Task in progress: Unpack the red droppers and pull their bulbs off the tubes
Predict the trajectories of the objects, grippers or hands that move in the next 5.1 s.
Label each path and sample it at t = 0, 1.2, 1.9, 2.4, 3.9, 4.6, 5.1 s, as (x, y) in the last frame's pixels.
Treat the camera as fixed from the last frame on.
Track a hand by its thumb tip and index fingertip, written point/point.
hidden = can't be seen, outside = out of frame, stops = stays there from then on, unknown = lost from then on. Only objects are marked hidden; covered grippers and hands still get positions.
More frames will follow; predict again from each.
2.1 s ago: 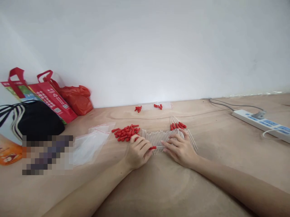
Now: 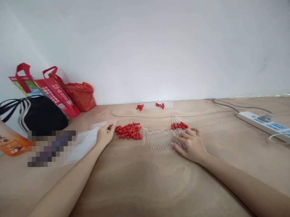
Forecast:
red rubber dropper bulb: hidden hidden (157, 145) (158, 148) (113, 126) hidden hidden
clear glass dropper tube: hidden hidden (164, 145) (163, 149) (184, 134) hidden hidden
right hand: (174, 142)/(174, 139) (190, 128)/(188, 130) (166, 148)/(163, 141) (167, 150)/(163, 146) (184, 134)/(181, 134) (178, 139)/(177, 134) (186, 132)/(191, 134)

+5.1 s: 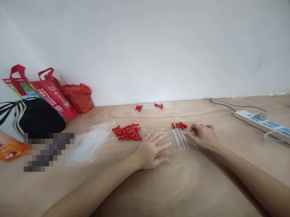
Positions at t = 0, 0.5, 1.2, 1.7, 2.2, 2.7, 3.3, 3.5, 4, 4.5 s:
red rubber dropper bulb: hidden (184, 127) (184, 126) (169, 148) (182, 139) (201, 128) (193, 132) stops
clear glass dropper tube: hidden (179, 120) (180, 119) (163, 149) (155, 145) (157, 134) (164, 128) hidden hidden hidden
red rubber dropper bulb: hidden hidden hidden (184, 125) (184, 125) (184, 125) (184, 125) (184, 125) (186, 116) (172, 153)
clear glass dropper tube: hidden hidden hidden (180, 119) (180, 119) (180, 119) (180, 119) (180, 119) (181, 109) (165, 153)
left hand: (168, 158)/(171, 145) (173, 155)/(182, 151) (156, 147)/(160, 138) (161, 149)/(163, 148) (149, 144)/(151, 146) (158, 130)/(158, 130) (162, 131)/(160, 127) (160, 150)/(161, 148) (156, 149)/(157, 146) (164, 154)/(163, 155)
right hand: (185, 132)/(190, 133) (183, 123)/(187, 125) (183, 124)/(184, 127) (173, 149)/(173, 149) (184, 140)/(181, 139) (195, 128)/(195, 130) (193, 126)/(193, 129) (188, 123)/(190, 126) (187, 119)/(186, 120) (174, 153)/(171, 151)

